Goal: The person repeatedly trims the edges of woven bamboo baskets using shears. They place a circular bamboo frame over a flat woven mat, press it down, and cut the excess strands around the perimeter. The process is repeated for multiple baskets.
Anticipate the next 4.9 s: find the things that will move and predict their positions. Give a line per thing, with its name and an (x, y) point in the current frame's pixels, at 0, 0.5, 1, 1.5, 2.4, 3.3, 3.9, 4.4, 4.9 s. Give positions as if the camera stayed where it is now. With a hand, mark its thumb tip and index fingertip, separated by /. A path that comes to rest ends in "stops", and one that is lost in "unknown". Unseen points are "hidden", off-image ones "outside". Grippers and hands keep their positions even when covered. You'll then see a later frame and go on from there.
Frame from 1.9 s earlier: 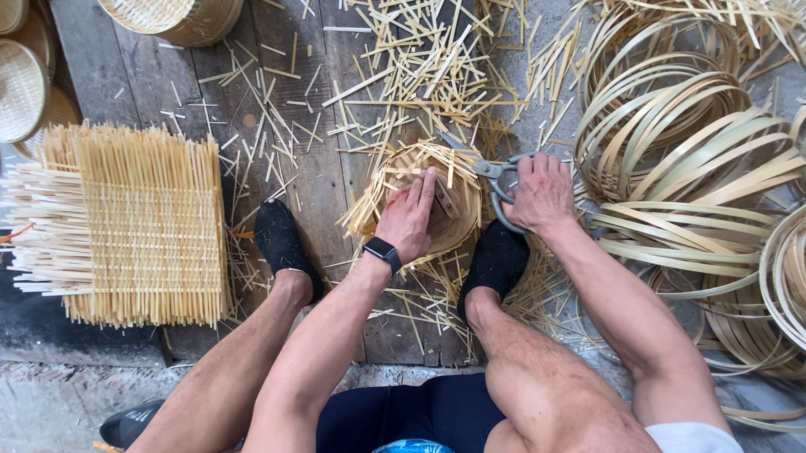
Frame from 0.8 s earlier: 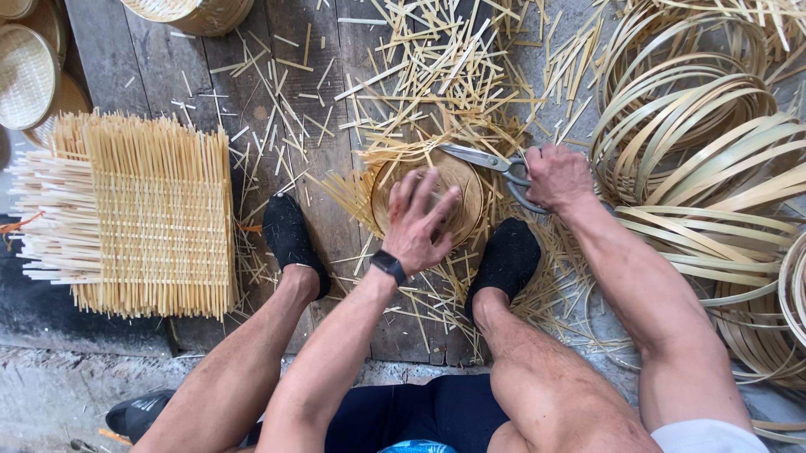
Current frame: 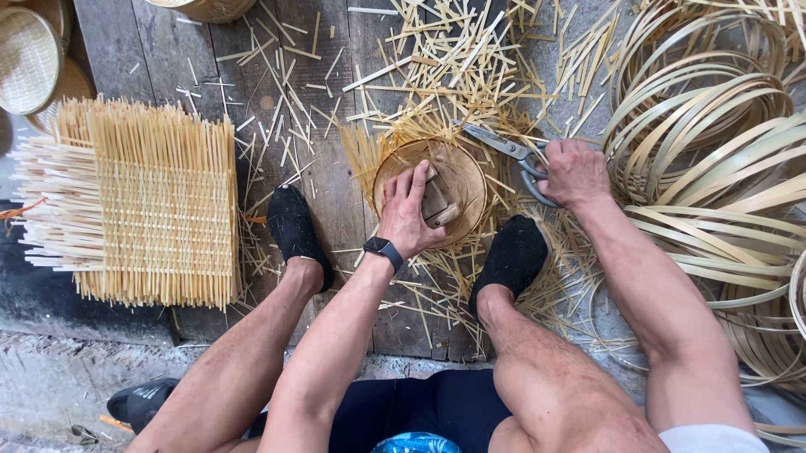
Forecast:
large metal shears: (520, 155) (526, 169) (518, 168) (518, 169) (501, 165) (512, 124) (615, 47) (567, 128) (567, 128)
small round wooden stool: (431, 193) (427, 194) (427, 192) (432, 196) (429, 203) (428, 206) (430, 207) (440, 222) (450, 227)
round woven bamboo basket: (429, 193) (425, 195) (426, 192) (431, 195) (430, 203) (428, 206) (432, 206) (440, 219) (450, 222)
left hand: (440, 231)/(425, 160) (430, 232)/(426, 161) (453, 223)/(401, 155) (435, 235)/(437, 160) (453, 234)/(458, 183) (438, 249)/(463, 215) (452, 242)/(462, 216) (429, 172)/(422, 165) (449, 168)/(445, 161)
right hand: (540, 169)/(556, 156) (532, 192)/(565, 160) (532, 180)/(547, 164) (522, 174)/(544, 160) (536, 176)/(538, 157) (531, 141)/(539, 140) (574, 73)/(607, 92) (530, 188)/(545, 172) (499, 208)/(503, 207)

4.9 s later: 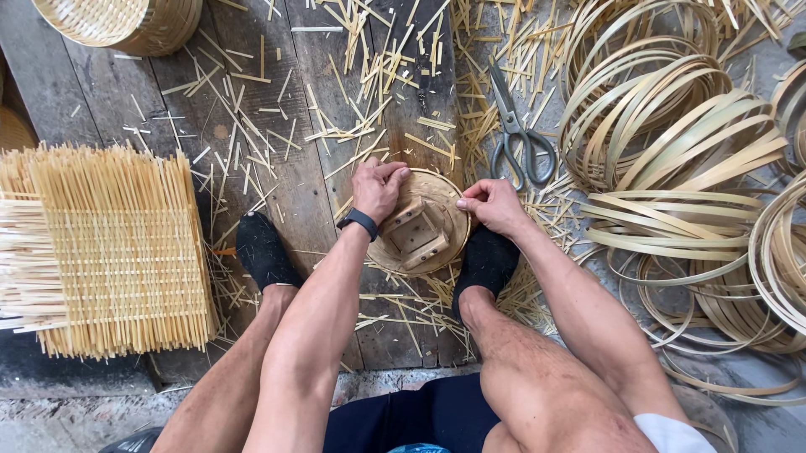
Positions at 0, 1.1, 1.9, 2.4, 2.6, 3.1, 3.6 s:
small round wooden stool: (414, 226) (410, 194) (437, 184) (484, 173) (507, 178) (486, 220) (481, 215)
round woven bamboo basket: (414, 221) (410, 193) (415, 176) (371, 182) (364, 180) (344, 80) outside
left hand: (404, 168)/(400, 161) (376, 230)/(383, 232) (402, 205)/(388, 170) (305, 165)/(327, 190) (327, 167)/(302, 157) (335, 155)/(350, 141) outside
right hand: (460, 201)/(465, 198) (455, 212)/(454, 218) (425, 218)/(442, 172) (513, 197)/(493, 188) (536, 190)/(513, 182) (504, 242)/(499, 232) (512, 224)/(498, 220)

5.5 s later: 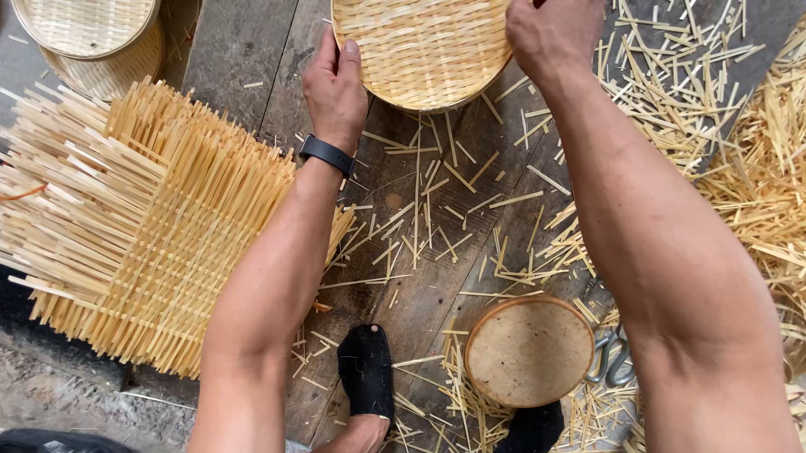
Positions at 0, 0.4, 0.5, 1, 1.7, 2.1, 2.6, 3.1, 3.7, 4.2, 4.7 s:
round woven bamboo basket: (423, 40) (422, 52) (425, 52) (441, 54) (444, 56) (442, 56) (473, 59) stops
flat woven bamboo mat: hidden hidden hidden hidden hidden hidden hidden (230, 230) (214, 237) (214, 234) (216, 265)
left hand: (349, 39)/(336, 15) (353, 42)/(334, 16) (356, 41)/(338, 19) (356, 25)/(337, 3) (354, 22)/(336, 12) (345, 13)/(347, 13) (348, 49)/(301, 23) (298, 269)/(267, 236) (285, 306)/(241, 260) (279, 310)/(228, 269) (229, 280)/(225, 282)
right hand: outside/(530, 5) (525, 5)/(532, 19) (527, 8)/(530, 28) (528, 36)/(512, 47) (557, 19)/(532, 64) (545, 28)/(514, 59) (589, 78)/(564, 89) outside outside (498, 436)/(489, 427) (562, 450)/(554, 438)

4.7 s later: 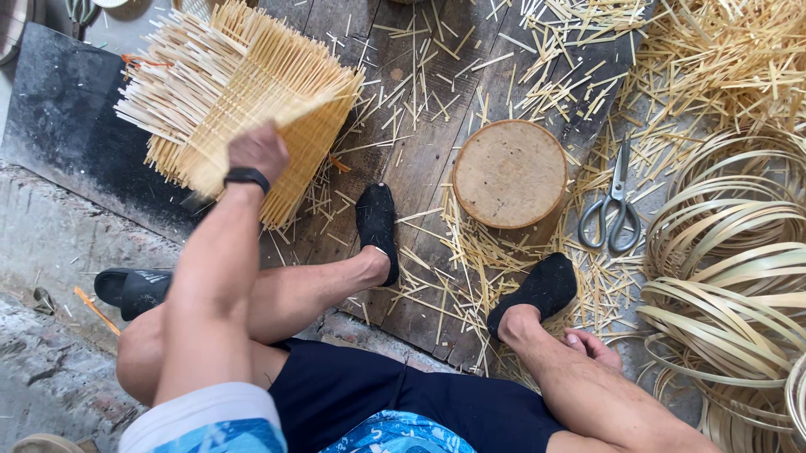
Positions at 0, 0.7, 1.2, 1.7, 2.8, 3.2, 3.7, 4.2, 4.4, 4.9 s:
flat woven bamboo mat: (264, 120) (504, 168) (510, 175) (506, 174) (507, 163) (513, 167) stops
left hand: (273, 132)/(270, 136) (466, 235)/(487, 215) (462, 218)/(502, 187) (459, 225)/(495, 188) (466, 214)/(463, 217) (488, 253)/(480, 250) (495, 268)/(491, 266) (520, 275)/(518, 277) (524, 262)/(523, 264) (527, 253)/(525, 256)
right hand: (565, 327)/(559, 323) (569, 203)/(564, 194) (561, 213)/(567, 208) (627, 257)/(636, 256) outside outside outside outside outside outside

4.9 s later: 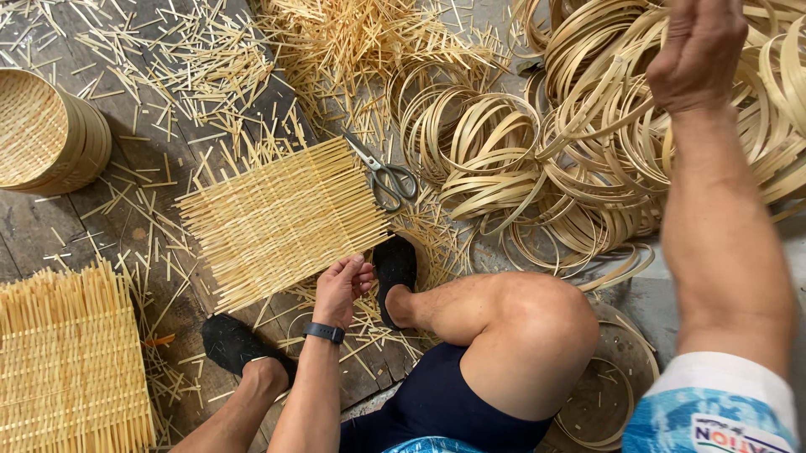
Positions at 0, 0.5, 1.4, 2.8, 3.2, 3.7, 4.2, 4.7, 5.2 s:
thin bamboo hoop: (693, 19) (569, 48) (343, 102) (258, 200) (305, 187) (335, 278) (289, 224) (279, 233) (281, 213)
thin bamboo hoop: (598, 107) (573, 125) (537, 150) (498, 142) stops
left hand: (356, 257)/(361, 259) (350, 248)/(354, 248) (263, 148)/(267, 123) (172, 221)/(197, 230) (258, 218)/(270, 199) (229, 193)/(278, 244) (199, 216)/(238, 215) (178, 222)/(204, 231) (232, 233)/(226, 231)

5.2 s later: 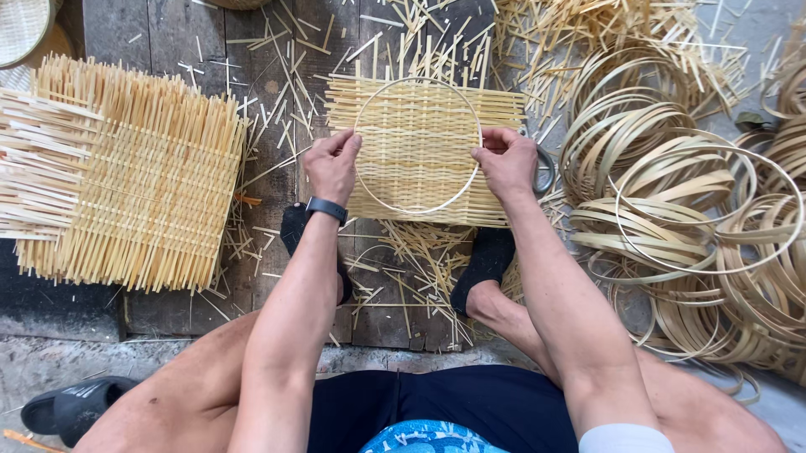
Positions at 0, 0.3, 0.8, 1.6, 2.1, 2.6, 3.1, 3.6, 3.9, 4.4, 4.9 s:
flat woven bamboo mat: (423, 151) (423, 151) (423, 151) (423, 151) (423, 151) (426, 150) (424, 140) (415, 168) (414, 173) (411, 180) (399, 184)
thin bamboo hoop: (418, 146) (415, 153) (417, 155) (413, 158) (413, 156) (421, 160) (420, 155) (414, 167) (415, 171) (411, 178) (401, 183)
left hand: (359, 135)/(353, 128) (358, 152)/(355, 144) (357, 152)/(351, 145) (353, 156)/(350, 146) (367, 140)/(360, 126) (418, 102)/(416, 93) (415, 99)/(414, 100) (413, 102)/(406, 116) (412, 103)/(402, 118) (363, 139)/(355, 134) (351, 149)/(350, 152)
right hand: (475, 150)/(480, 135) (472, 156)/(475, 141) (472, 154)/(477, 146) (471, 162)/(475, 154) (412, 208)/(424, 140) (395, 218)/(390, 161) (396, 166)/(404, 136) (431, 110)/(427, 116) (432, 109)/(431, 127) (366, 123)/(387, 127) (381, 121)/(390, 122)

